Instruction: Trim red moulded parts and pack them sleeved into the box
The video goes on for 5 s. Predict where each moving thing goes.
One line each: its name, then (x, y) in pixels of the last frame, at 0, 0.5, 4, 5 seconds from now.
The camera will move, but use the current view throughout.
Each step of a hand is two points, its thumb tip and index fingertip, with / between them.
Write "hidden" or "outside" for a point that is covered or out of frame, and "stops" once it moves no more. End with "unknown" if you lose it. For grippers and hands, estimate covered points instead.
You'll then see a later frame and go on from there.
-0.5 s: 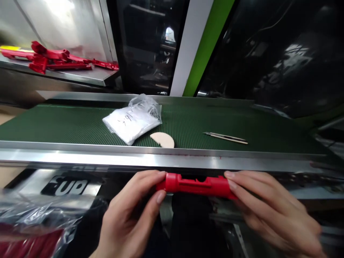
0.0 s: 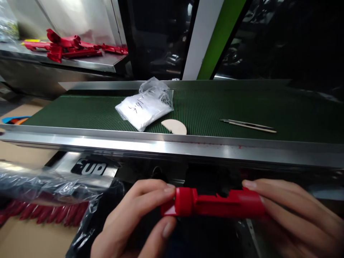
red moulded part: (215, 203) hidden hidden (141, 215)

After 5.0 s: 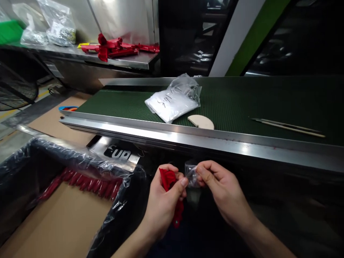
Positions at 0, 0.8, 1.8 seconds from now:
red moulded part: (172, 192) (199, 183) (200, 182)
clear plastic sleeve: (192, 179) (202, 193) (183, 173)
left hand: (187, 177)/(177, 172) (188, 191)/(189, 168) (184, 184)/(186, 188)
right hand: (195, 169)/(193, 177) (224, 192)/(219, 192) (219, 208)/(215, 199)

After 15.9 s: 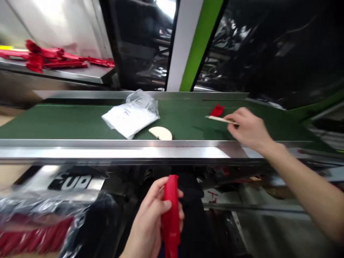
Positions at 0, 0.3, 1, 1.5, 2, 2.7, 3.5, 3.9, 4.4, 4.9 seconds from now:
red moulded part: (171, 215) (167, 224) (172, 203) (168, 207) (156, 240) (156, 251) (157, 252) (156, 248) (150, 228) (155, 235)
slim cream utility knife: (224, 120) (217, 167) (199, 220) (197, 218) (189, 199) (189, 200) (190, 201) (188, 216) (194, 242) (189, 221)
left hand: (171, 198)/(172, 180) (167, 207)/(169, 184) (140, 189)/(157, 175) (151, 191)/(156, 177) (159, 207)/(161, 200) (159, 219)/(166, 214) (160, 220)/(166, 215) (153, 205)/(161, 209) (149, 192)/(155, 194) (151, 193)/(159, 198)
right hand: (227, 124)/(223, 123) (213, 174)/(210, 161) (181, 233)/(183, 210) (179, 226)/(179, 210) (188, 206)/(177, 190) (191, 213)/(171, 205) (192, 213)/(172, 204) (193, 228)/(169, 220) (186, 256)/(163, 253) (173, 237)/(173, 200)

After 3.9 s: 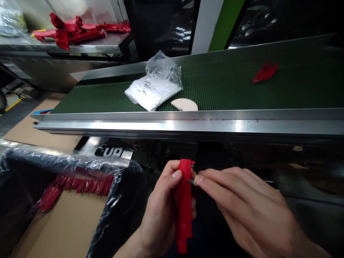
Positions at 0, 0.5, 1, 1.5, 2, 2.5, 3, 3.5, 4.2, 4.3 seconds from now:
red moulded part: (184, 205) (178, 188) (183, 194) (185, 206) (183, 205) (180, 207) (182, 207) (180, 212) (185, 215) (186, 215)
slim cream utility knife: (220, 183) (226, 209) (224, 188) (229, 159) (231, 170) (230, 172) (227, 173) (232, 175) (235, 175) (236, 174)
left hand: (180, 169)/(188, 174) (175, 157)/(182, 159) (177, 158)/(186, 163) (207, 193)/(194, 186) (199, 187)/(192, 178) (198, 192)/(191, 185) (196, 190)/(196, 180) (189, 190)/(201, 188) (192, 193)/(202, 194) (194, 192)/(205, 192)
right hand: (226, 196)/(198, 184) (217, 218)/(192, 210) (203, 199)/(204, 166) (212, 161)/(210, 141) (221, 182)/(206, 166) (221, 182)/(206, 168) (221, 186)/(204, 173) (224, 185)/(210, 177) (228, 187)/(210, 178) (229, 187)/(211, 179)

